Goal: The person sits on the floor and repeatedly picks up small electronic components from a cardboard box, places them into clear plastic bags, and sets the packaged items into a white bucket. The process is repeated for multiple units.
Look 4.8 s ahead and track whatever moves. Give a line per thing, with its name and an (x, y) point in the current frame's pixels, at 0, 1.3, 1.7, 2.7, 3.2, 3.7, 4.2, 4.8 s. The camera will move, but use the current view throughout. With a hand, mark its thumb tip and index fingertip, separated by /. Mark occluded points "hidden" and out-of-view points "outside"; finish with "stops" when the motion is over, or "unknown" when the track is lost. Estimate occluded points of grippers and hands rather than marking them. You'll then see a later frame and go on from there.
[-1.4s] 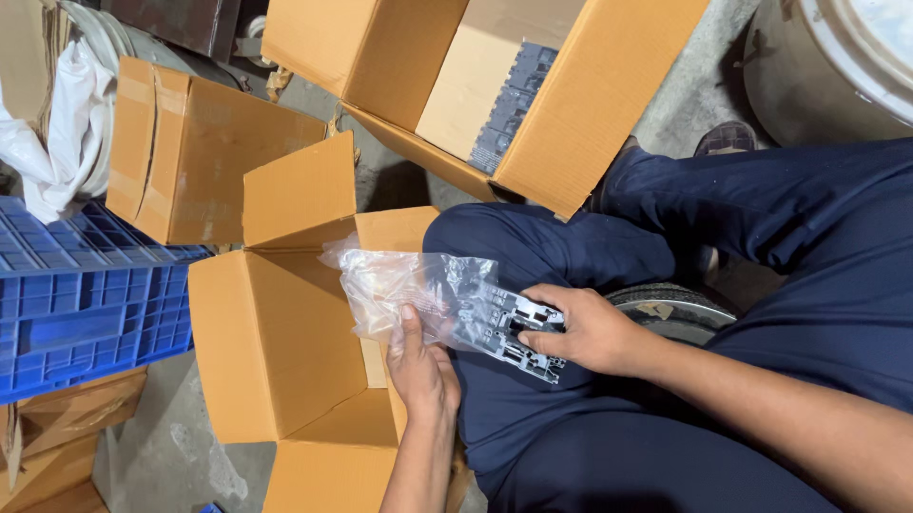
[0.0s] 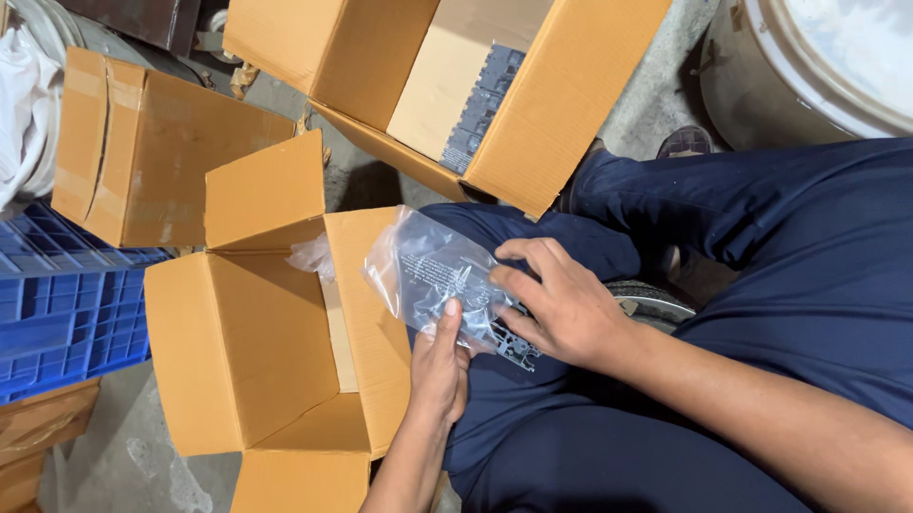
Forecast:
grey plastic breaker housing: (478, 311) (584, 287) (600, 311) (647, 171) outside (521, 2) (526, 27) (526, 27)
clear plastic bag: (435, 278) (568, 263) (583, 296) (651, 163) outside (523, 2) (526, 27) (526, 27)
left hand: (452, 302)/(471, 290) (592, 330)/(542, 250) (580, 280)/(594, 243) (634, 209)/(635, 116) (500, 5)/outside (552, 10)/(550, 20) (566, 27)/(581, 41) (428, 243)/(434, 231)
right hand: (500, 311)/(496, 274) (600, 265)/(626, 280) (638, 249)/(637, 257) (582, 261)/(646, 161) (586, 253)/(589, 210) (566, 263)/(566, 230) (660, 165)/(673, 138) outside

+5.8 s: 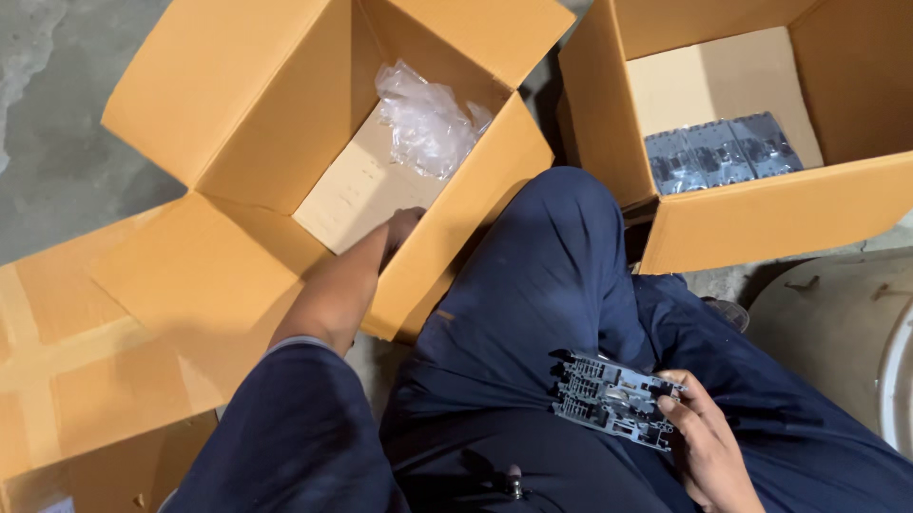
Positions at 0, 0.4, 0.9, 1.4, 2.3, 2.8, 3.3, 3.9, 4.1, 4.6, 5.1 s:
grey plastic breaker housing: (616, 400) (611, 396) (606, 397) (592, 396) (596, 367) (584, 348) (591, 340) (622, 341) (598, 339) (614, 362) (625, 341)
clear plastic bag: hidden (426, 130) (414, 112) (417, 121) (521, 237) (525, 229) (585, 224) (607, 236) (599, 237) (602, 265) (645, 266)
left hand: (429, 220)/(424, 210) (433, 182)/(423, 164) (460, 111)/(425, 96) (402, 90)/(397, 99) (577, 287)/(574, 287) (581, 278)/(574, 276) (581, 290)/(596, 277) (618, 305)/(634, 295) (639, 321)/(647, 312) (637, 347)/(642, 339) (646, 366)/(677, 317)
right hand: (657, 394)/(655, 383) (657, 398)/(646, 380) (649, 401)/(642, 380) (634, 401)/(629, 379) (630, 384)/(620, 358) (603, 369)/(608, 344) (609, 357)/(615, 338) (619, 372)/(646, 345) (597, 364)/(622, 336) (599, 386)/(639, 326) (638, 365)/(635, 329)

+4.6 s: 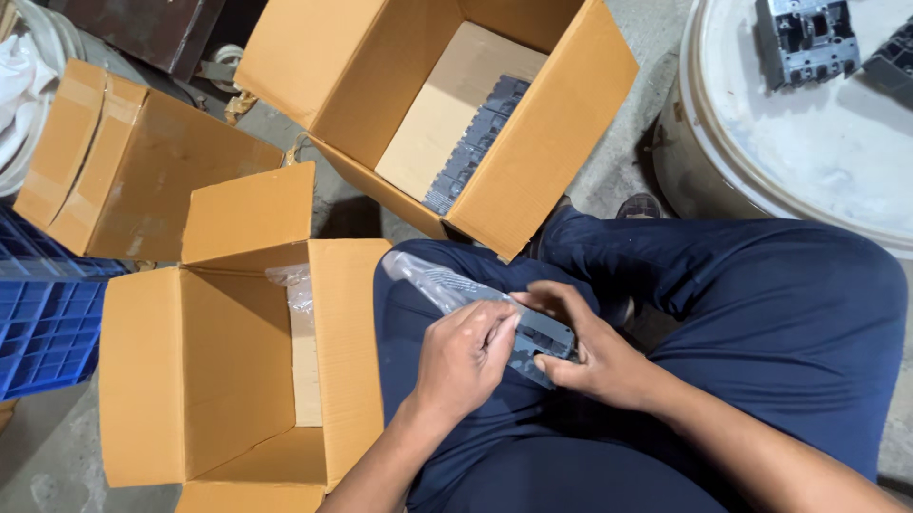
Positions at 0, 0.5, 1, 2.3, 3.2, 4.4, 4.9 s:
grey plastic breaker housing: (528, 339) (542, 309) (537, 308) (519, 318) (563, 327) (533, 372) (546, 392)
clear plastic bag: (445, 288) (490, 252) (491, 248) (461, 278) (551, 311) (532, 358) (544, 383)
left hand: (514, 320)/(511, 312) (526, 331)/(498, 284) (522, 331)/(498, 302) (538, 351)/(529, 337) (543, 334)/(539, 335) (521, 318)/(538, 313) (514, 340)/(532, 327)
right hand: (539, 366)/(530, 294) (566, 318)/(553, 289) (565, 324)/(557, 301) (544, 349)/(542, 315) (581, 320)/(601, 321) (544, 361)/(518, 322) (544, 341)/(529, 322)

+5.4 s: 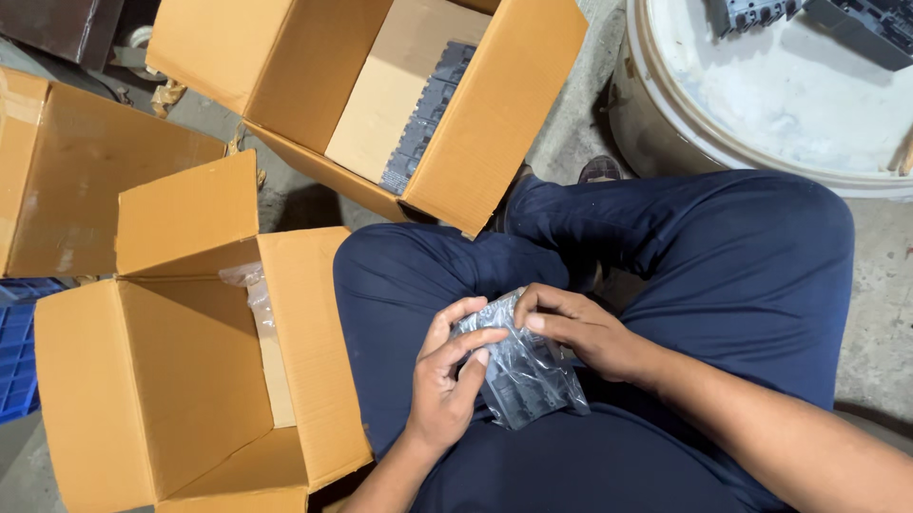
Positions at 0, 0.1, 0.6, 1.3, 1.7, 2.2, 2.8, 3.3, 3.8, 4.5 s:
grey plastic breaker housing: (525, 368) (525, 368) (512, 352) (513, 306) (401, 34) (477, 10) (473, 12) (467, 28) stops
clear plastic bag: (522, 362) (522, 363) (509, 349) (513, 306) (407, 27) (480, 10) (473, 12) (467, 28) stops
grey plastic breaker housing: (753, 13) (753, 13) (753, 13) (753, 13) (753, 13) (753, 13) (753, 13) (765, 46) (774, 70) (705, 104)
clear plastic bag: hidden hidden hidden hidden hidden hidden hidden hidden (326, 289) (299, 300)
left hand: (483, 353)/(503, 334) (476, 353)/(500, 336) (508, 340)/(521, 314) (518, 330)/(520, 288) (408, 90)/(388, 44) (467, 44)/(467, 0) (479, 46)/(475, 35) (258, 280)/(264, 273) (340, 319)/(312, 337) (293, 331)/(214, 345)
right hand: (528, 323)/(523, 331) (527, 324)/(523, 334) (537, 338)/(539, 344) (563, 321)/(576, 323) (589, 264)/(579, 258) (596, 286)/(581, 274) (649, 193)/(646, 176) unknown

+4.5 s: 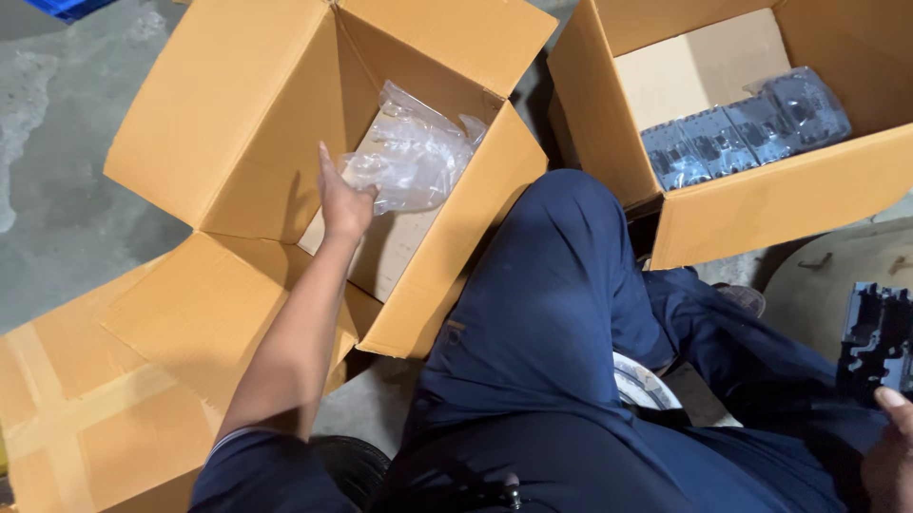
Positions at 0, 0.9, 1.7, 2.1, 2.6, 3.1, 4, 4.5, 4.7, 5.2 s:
grey plastic breaker housing: (877, 342) (716, 310) (574, 294) (633, 378) (615, 352) (615, 353) (624, 342) (602, 346) (603, 308) (627, 323)
clear plastic bag: (407, 164) (556, 267) (504, 310) (477, 229) (497, 216) (527, 233) (546, 248) (562, 271) (577, 273) (600, 303)
left hand: (375, 183)/(313, 132) (577, 378)/(604, 364) (489, 306)/(483, 293) (445, 229)/(444, 233) (466, 228)/(468, 228) (490, 235)/(500, 239) (508, 259)/(523, 263) (562, 306)/(589, 270) (576, 306)/(602, 295) (578, 307)/(605, 337)
right hand: (886, 402)/(882, 385) (740, 366)/(727, 304) (591, 305)/(565, 284) (644, 403)/(606, 354) (601, 383)/(591, 337) (611, 377)/(589, 336) (633, 375)/(599, 342) (591, 381)/(561, 355) (600, 369)/(599, 324) (623, 366)/(646, 362)

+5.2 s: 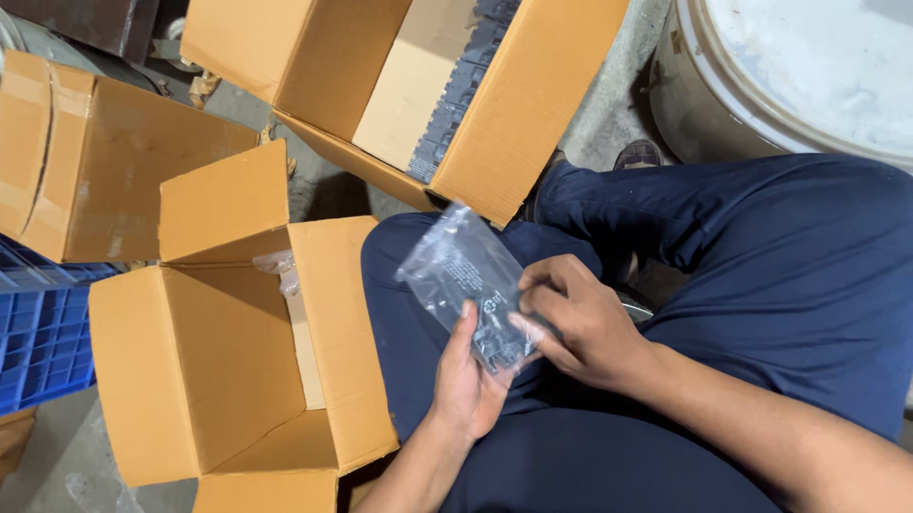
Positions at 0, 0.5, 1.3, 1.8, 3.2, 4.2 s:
grey plastic breaker housing: (474, 296) (567, 276) (560, 344) (536, 331) (407, 21) outside
clear plastic bag: (468, 288) (557, 276) (532, 337) (522, 332) (407, 21) outside
left hand: (465, 302)/(512, 300) (517, 343)/(531, 304) (552, 339)/(542, 288) (481, 290)/(496, 258) (388, 8)/outside (414, 6)/(387, 4)
right hand: (513, 323)/(528, 304) (560, 279)/(592, 292) (551, 351)/(545, 346) (579, 325)/(503, 356) (544, 281)/(549, 221) (547, 290)/(552, 251)

